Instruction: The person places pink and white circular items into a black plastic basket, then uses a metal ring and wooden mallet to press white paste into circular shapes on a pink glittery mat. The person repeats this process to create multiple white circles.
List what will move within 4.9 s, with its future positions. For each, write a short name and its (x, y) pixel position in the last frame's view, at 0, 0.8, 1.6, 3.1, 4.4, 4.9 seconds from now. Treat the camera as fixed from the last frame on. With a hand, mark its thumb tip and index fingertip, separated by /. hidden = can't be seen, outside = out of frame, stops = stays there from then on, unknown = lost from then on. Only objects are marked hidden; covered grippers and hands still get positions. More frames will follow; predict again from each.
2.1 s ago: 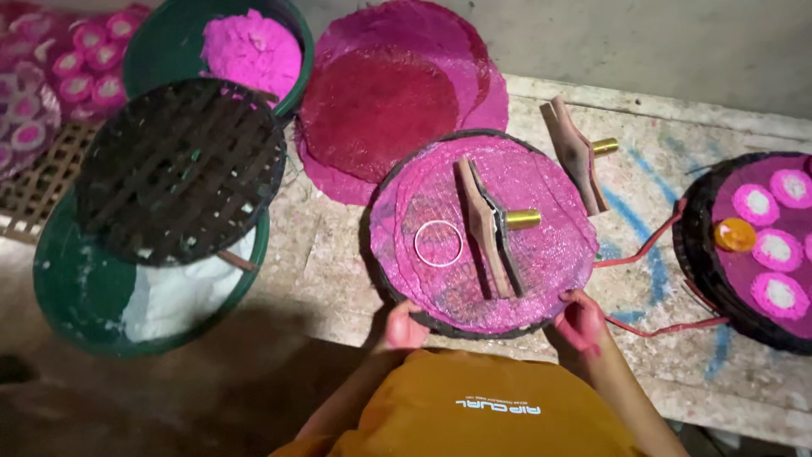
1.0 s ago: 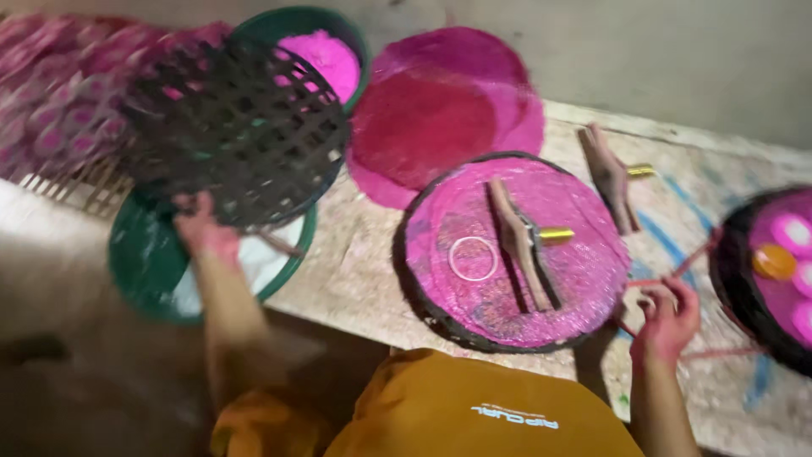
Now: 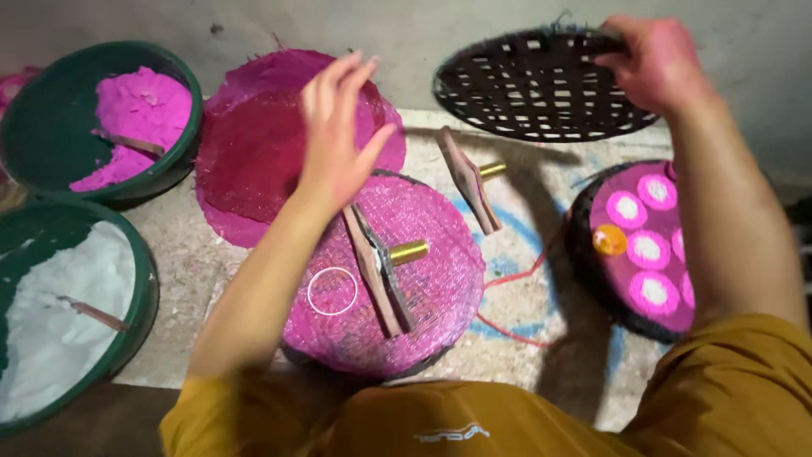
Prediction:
black woven round tray: (548, 85) (503, 78) stops
wooden dough press with brass nozzle: (378, 264) (378, 264) (466, 239) (457, 260) (444, 268) (444, 270)
black basket tray with pink mat: (378, 273) (377, 253) (387, 260) (359, 251) stops
stack of pink plastic sheets: (285, 142) (285, 142) (285, 142) (276, 109) hidden (361, 74)
left hand: (391, 132)/(372, 69) (284, 283)/(272, 266) (296, 253)/(277, 237) (250, 128)/(236, 117) unknown
right hand: (601, 61)/(603, 45) (417, 201)/(413, 163) (426, 314)/(452, 274) (419, 304)/(441, 275) stops

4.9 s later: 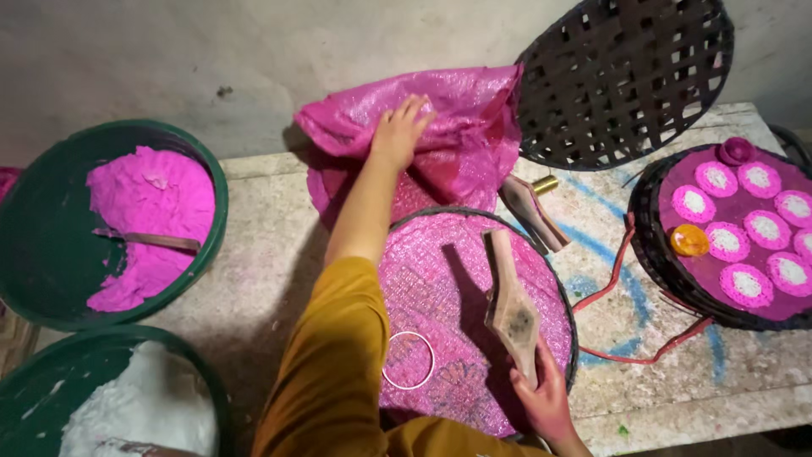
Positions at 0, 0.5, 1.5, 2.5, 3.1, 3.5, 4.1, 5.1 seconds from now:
wooden dough press with brass nozzle: (513, 315) (506, 309) (483, 319) (485, 330) (424, 331) (382, 385) outside outside
stack of pink plastic sheets: (416, 133) (410, 154) stops
green basin of pink dough: (108, 222) (108, 222) (201, 223) (182, 267) stops
green basin of white dough: (114, 406) (114, 406) (114, 406) (94, 452) outside outside stops
wooden spatula coated in white dough: (146, 448) (146, 448) (146, 448) (146, 448) (146, 448) (146, 448) (146, 448) (212, 425)
left hand: (399, 135)/(432, 108) (389, 172)/(395, 153) (288, 262)/(294, 239) (213, 453)/(218, 448) (286, 436)/(267, 417) outside/(246, 418) outside outside
right hand: (512, 369)/(531, 328) (509, 368)/(524, 328) (489, 378)/(500, 335) (501, 396)/(499, 352) (437, 398)/(434, 350) (426, 439)/(401, 417) outside (232, 436)/(235, 419)

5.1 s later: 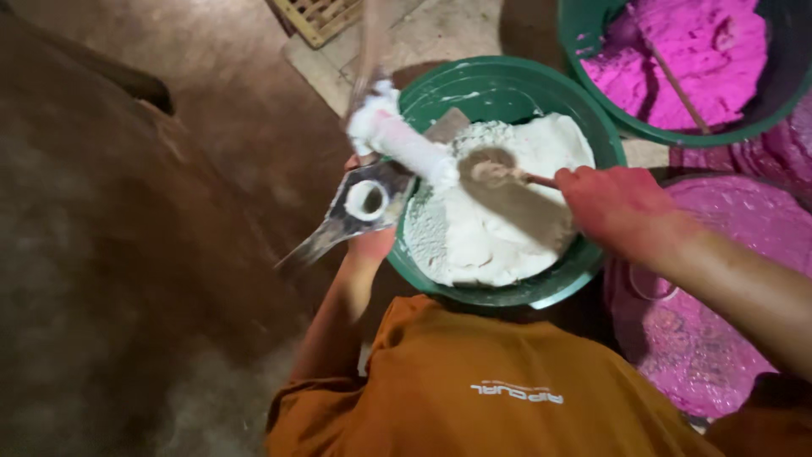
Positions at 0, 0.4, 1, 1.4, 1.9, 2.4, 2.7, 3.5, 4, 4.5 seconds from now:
wooden dough press with brass nozzle: (374, 184) (386, 197) (452, 182) (482, 194) (479, 181) (455, 117) (463, 116) (429, 90) (393, 86) (747, 365)
wooden spatula coated in white dough: (527, 178) (449, 213) (542, 211) (537, 212) (524, 202) (510, 185) (531, 154) (556, 92) (482, 172) (510, 207)
left hand: (404, 192)/(391, 172) (414, 197)/(391, 170) (469, 195)/(463, 146) (503, 213)/(506, 170) (500, 200)/(508, 152) (480, 124)/(470, 77) (489, 119)/(449, 65) (443, 146)/(446, 109) (430, 153)/(434, 133) (695, 385)/(739, 370)
right hand: (564, 205)/(559, 195) (464, 218)/(471, 221) (595, 227)/(561, 215) (571, 245)/(552, 220) (560, 232)/(551, 211) (529, 229)/(528, 190) (553, 198)/(553, 165) (574, 130)/(576, 97) (503, 192)/(496, 149) outside

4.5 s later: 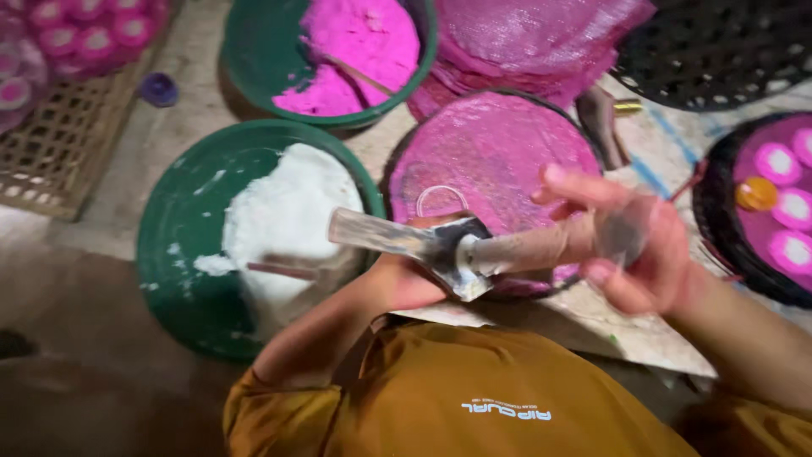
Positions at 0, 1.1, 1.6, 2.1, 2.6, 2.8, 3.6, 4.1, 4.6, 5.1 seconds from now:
wooden dough press with brass nozzle: (469, 254) (534, 239) (644, 230) (615, 237) (530, 240) (527, 224) (490, 202) (476, 209) (587, 178) (636, 221)
thin white ring: (441, 207) (441, 207) (441, 207) (470, 233) stops
left hand: (475, 288)/(492, 252) (449, 217)/(445, 166) (417, 233)/(394, 209) (483, 265)/(447, 197) (424, 171)/(463, 149) (426, 176)/(441, 147) (397, 156)/(413, 153) (382, 152)/(398, 156) (466, 189)/(443, 156) (482, 261)/(443, 203)
right hand: (586, 267)/(585, 203) (567, 316)/(552, 261) (608, 305)/(599, 262) (597, 315)/(580, 268) (586, 253)/(549, 289) (578, 230)/(564, 273) (528, 218)/(546, 246) (511, 230)/(520, 256) (629, 205)/(613, 233) (674, 270)/(620, 249)

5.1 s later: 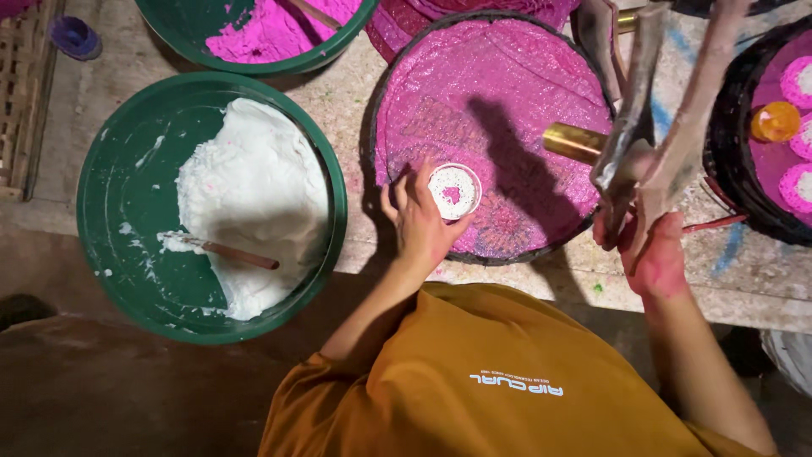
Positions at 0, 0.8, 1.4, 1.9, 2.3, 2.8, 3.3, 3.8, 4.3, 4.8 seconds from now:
wooden dough press with brass nozzle: (644, 163) (674, 178) (639, 174) (500, 161) (468, 155) (463, 141) (502, 140) (623, 131) (583, 106) (428, 408)
thin white ring: (454, 190) (437, 164) (459, 173) (454, 180) (454, 180) (454, 180) (454, 180) (455, 177) (447, 116) (447, 116)
left hand: (473, 216)/(425, 158) (400, 196)/(376, 171) (465, 209)/(434, 135) (368, 86)/(404, 101) (348, 101)/(372, 119) (342, 76)/(369, 100) (385, 91)/(421, 89) (467, 209)/(434, 135) (487, 147)/(468, 39) (422, 363)/(429, 352)
right hand: (686, 218)/(624, 194) (705, 231)/(634, 215) (676, 225)/(612, 205) (548, 168)/(552, 212) (503, 166)/(520, 191) (495, 154)/(508, 158) (548, 146)/(564, 165) (670, 170)/(613, 177) (608, 180)/(598, 166) (496, 419)/(485, 332)

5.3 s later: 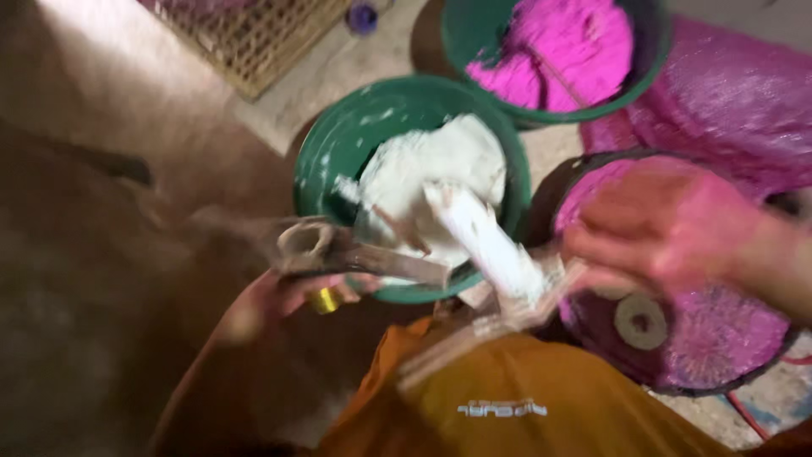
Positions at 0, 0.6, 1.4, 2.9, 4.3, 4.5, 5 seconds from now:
wooden dough press with brass nozzle: (343, 254) (304, 195) (338, 186) (391, 183) (327, 126) (294, 128) (551, 254)
wooden spatula coated in white dough: (391, 222) (380, 196) (439, 236) (407, 194) (401, 183) (411, 183) (416, 167)
left hand: (378, 281)/(392, 262) (329, 193)/(298, 174) (360, 182)/(329, 156) (407, 209)/(393, 157) (349, 148)/(333, 116) (324, 159)/(323, 137) (518, 243)/(537, 229)
right hand: (560, 286)/(571, 241) (393, 223)/(389, 206) (477, 240)/(463, 234) (444, 211)/(429, 198) (441, 208)/(431, 181) (437, 222)/(426, 190) (739, 241)/(738, 130)

